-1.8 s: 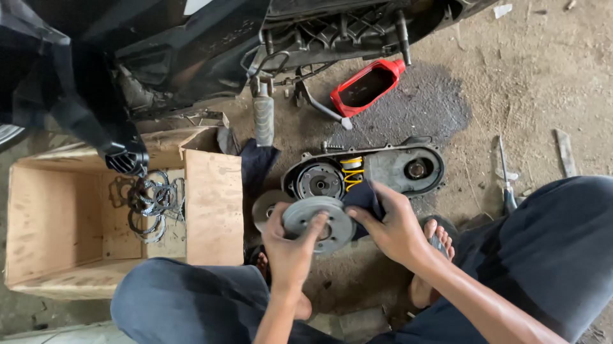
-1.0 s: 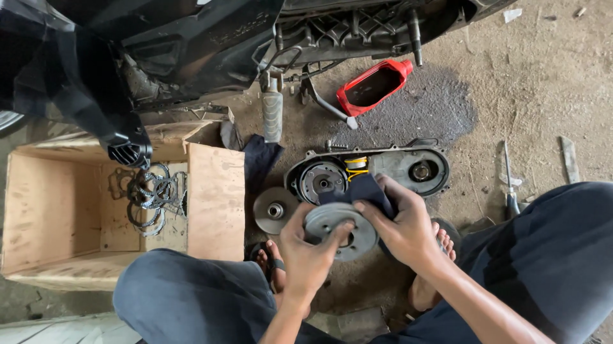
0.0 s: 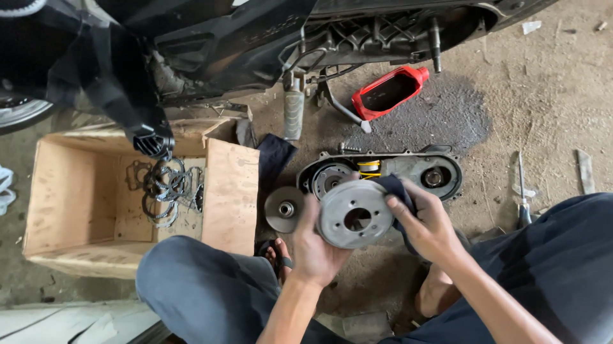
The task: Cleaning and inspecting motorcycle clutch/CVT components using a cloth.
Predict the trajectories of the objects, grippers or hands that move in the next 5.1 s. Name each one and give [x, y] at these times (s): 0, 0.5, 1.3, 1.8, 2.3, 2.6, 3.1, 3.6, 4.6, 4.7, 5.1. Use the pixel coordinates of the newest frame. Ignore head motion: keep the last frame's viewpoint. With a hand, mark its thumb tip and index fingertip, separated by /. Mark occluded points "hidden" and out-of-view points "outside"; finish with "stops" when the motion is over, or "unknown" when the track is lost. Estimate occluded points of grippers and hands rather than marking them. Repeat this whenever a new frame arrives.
silver clutch pressure plate: [355, 214] [359, 215] [341, 225] [333, 216] [340, 212] [344, 213] [326, 219] [326, 212] [343, 218] [332, 209] [329, 215]
dark navy cloth: [397, 194] [398, 180] [361, 184] [342, 205] [387, 193] [382, 183] [339, 195] [343, 194] [354, 199] [348, 198] [350, 206]
left hand: [308, 194]/[355, 177] [319, 199]/[340, 169] [316, 209]/[336, 197] [312, 207]/[332, 196] [310, 193]/[327, 171] [309, 191]/[334, 179] [309, 203]/[325, 193] [304, 188]/[333, 186] [322, 189]/[344, 180] [317, 196]/[341, 189] [322, 203]/[333, 188]
right hand: [385, 204]/[378, 190] [400, 191]/[399, 179] [355, 229]/[340, 200] [357, 241]/[333, 207] [407, 165]/[402, 167] [386, 207]/[379, 188] [347, 245]/[322, 208] [349, 226]/[321, 201] [357, 224]/[340, 197] [347, 253]/[326, 233] [350, 262]/[324, 233]

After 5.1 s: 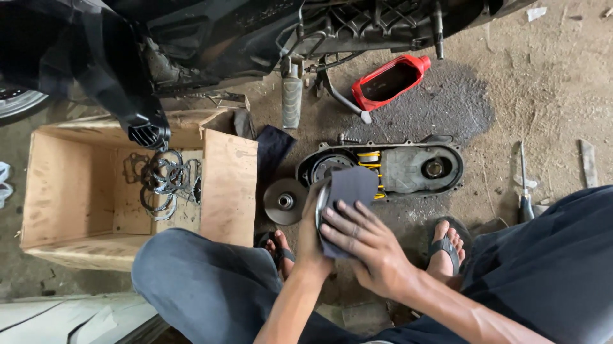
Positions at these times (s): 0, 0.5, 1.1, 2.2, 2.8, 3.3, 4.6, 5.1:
silver clutch pressure plate: [329, 210] [342, 221] [344, 225] [353, 226] [338, 213] [336, 219] [332, 219] [328, 215]
dark navy cloth: [350, 201] [343, 192] [376, 185] [395, 184] [398, 186] [350, 195] [340, 207] [346, 207]
left hand: [321, 198]/[333, 182] [328, 199]/[339, 185] [343, 198]/[353, 187] [349, 204]/[362, 184] [311, 206]/[337, 171] [312, 198]/[342, 184] [304, 203]/[328, 184] [304, 202]/[330, 184]
right hand: [349, 258]/[323, 229] [356, 219]/[335, 189] [398, 181]/[386, 171] [414, 173]/[399, 172] [434, 179]/[408, 183] [348, 249]/[332, 216] [344, 224]/[330, 190] [332, 257]/[338, 204]

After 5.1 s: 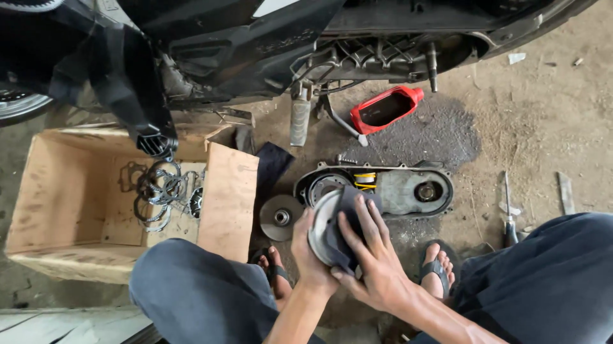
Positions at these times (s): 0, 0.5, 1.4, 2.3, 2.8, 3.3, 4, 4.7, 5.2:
silver clutch pressure plate: [329, 229] [338, 236] [341, 236] [329, 232] [314, 229] [332, 239] [346, 241] [338, 247] [337, 248]
dark navy cloth: [348, 222] [353, 216] [372, 209] [357, 220] [373, 222] [361, 199] [369, 211] [344, 209] [353, 216]
left hand: [307, 215]/[332, 200] [316, 214]/[340, 195] [319, 217]/[330, 198] [300, 221]/[326, 205] [294, 215]/[314, 197] [312, 219]/[323, 199] [337, 224]/[351, 219] [333, 218]/[339, 207] [333, 210]/[344, 204]
right hand: [333, 270]/[341, 218] [353, 239]/[342, 197] [386, 199]/[379, 202] [355, 232]/[348, 198] [413, 195]/[402, 193] [355, 229]/[340, 201] [375, 207]/[364, 202] [362, 243]/[343, 227] [351, 246]/[338, 235]

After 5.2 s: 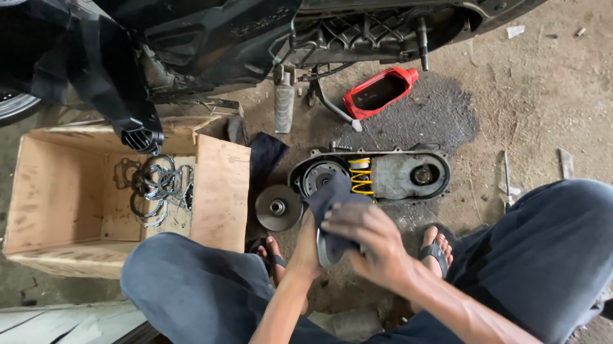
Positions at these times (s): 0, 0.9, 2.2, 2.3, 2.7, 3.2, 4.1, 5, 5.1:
silver clutch pressure plate: [329, 239] [337, 235] [334, 238] [332, 241] [332, 240] [330, 240] [329, 237] [337, 250] [342, 244]
dark navy cloth: [338, 205] [354, 210] [348, 212] [344, 212] [346, 209] [342, 208] [374, 190] [349, 199] [352, 192]
left hand: [322, 201]/[333, 194] [335, 213]/[345, 198] [333, 217]/[345, 203] [329, 223]/[341, 211] [324, 214]/[336, 199] [317, 211]/[323, 193] [315, 201]/[333, 196] [327, 217]/[338, 206] [326, 217]/[337, 206]
right hand: [337, 236]/[324, 225] [344, 211]/[341, 208] [340, 219]/[344, 218] [337, 222]/[342, 221] [344, 213]/[347, 214] [334, 219]/[340, 217] [398, 183]/[387, 196] [341, 240]/[333, 233] [353, 217]/[347, 212]

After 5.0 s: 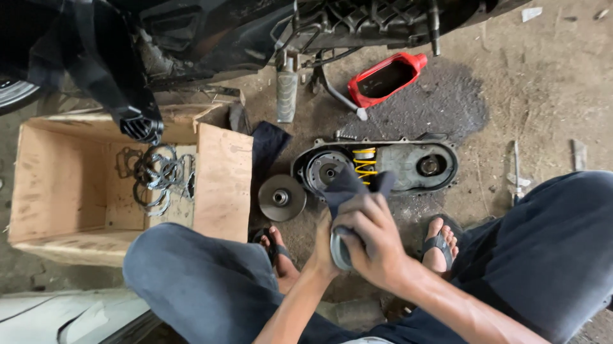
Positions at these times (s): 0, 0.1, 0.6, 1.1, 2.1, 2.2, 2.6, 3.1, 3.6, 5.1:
silver clutch pressure plate: [341, 243] [347, 237] [342, 233] [340, 239] [339, 238] [332, 246] [332, 217] [319, 204] [321, 213] [351, 214]
dark navy cloth: [354, 191] [357, 184] [347, 195] [340, 200] [345, 205] [344, 207] [374, 201] [352, 197] [351, 186] [384, 188]
left hand: [331, 209]/[343, 198] [330, 209]/[342, 197] [328, 211]/[338, 201] [349, 211]/[342, 214] [327, 206]/[324, 190] [317, 206]/[317, 189] [322, 189]/[334, 176] [283, 182]/[318, 167] [304, 199]/[327, 186] [320, 190]/[353, 189]
right hand: [345, 233]/[337, 226] [358, 210]/[352, 205] [353, 211]/[348, 186] [343, 231]/[336, 223] [344, 236]/[346, 231] [338, 257]/[342, 250] [382, 178]/[380, 175] [351, 224]/[341, 187] [331, 247]/[315, 205] [388, 192]/[376, 194]

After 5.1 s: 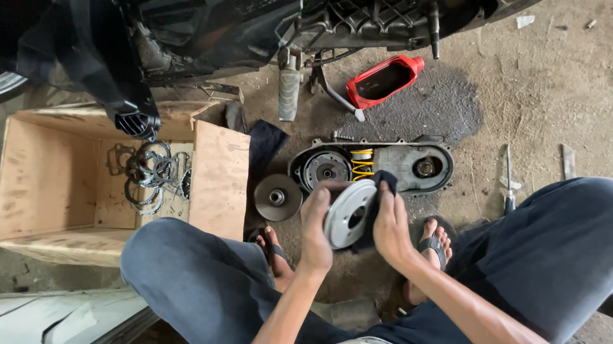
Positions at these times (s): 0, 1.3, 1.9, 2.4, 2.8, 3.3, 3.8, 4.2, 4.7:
silver clutch pressure plate: [351, 214] [311, 200] [299, 200] [295, 201] [299, 197] [308, 199] [312, 201] [313, 205] [321, 206]
dark navy cloth: [382, 188] [370, 178] [343, 201] [332, 220] [370, 212] [390, 182] [355, 215] [354, 221] [347, 241]
left hand: [322, 189]/[354, 188] [272, 193]/[314, 147] [266, 204]/[290, 156] [260, 205]/[285, 157] [256, 193]/[295, 154] [263, 190]/[295, 156] [272, 184]/[303, 166] [278, 185]/[312, 168] [292, 195]/[328, 164]
right hand: [386, 193]/[374, 195] [369, 224]/[345, 190] [351, 234]/[335, 202] [339, 255]/[320, 220] [401, 210]/[393, 185] [412, 178]/[401, 180] [362, 223]/[339, 206] [353, 235]/[335, 225] [347, 249]/[338, 232]

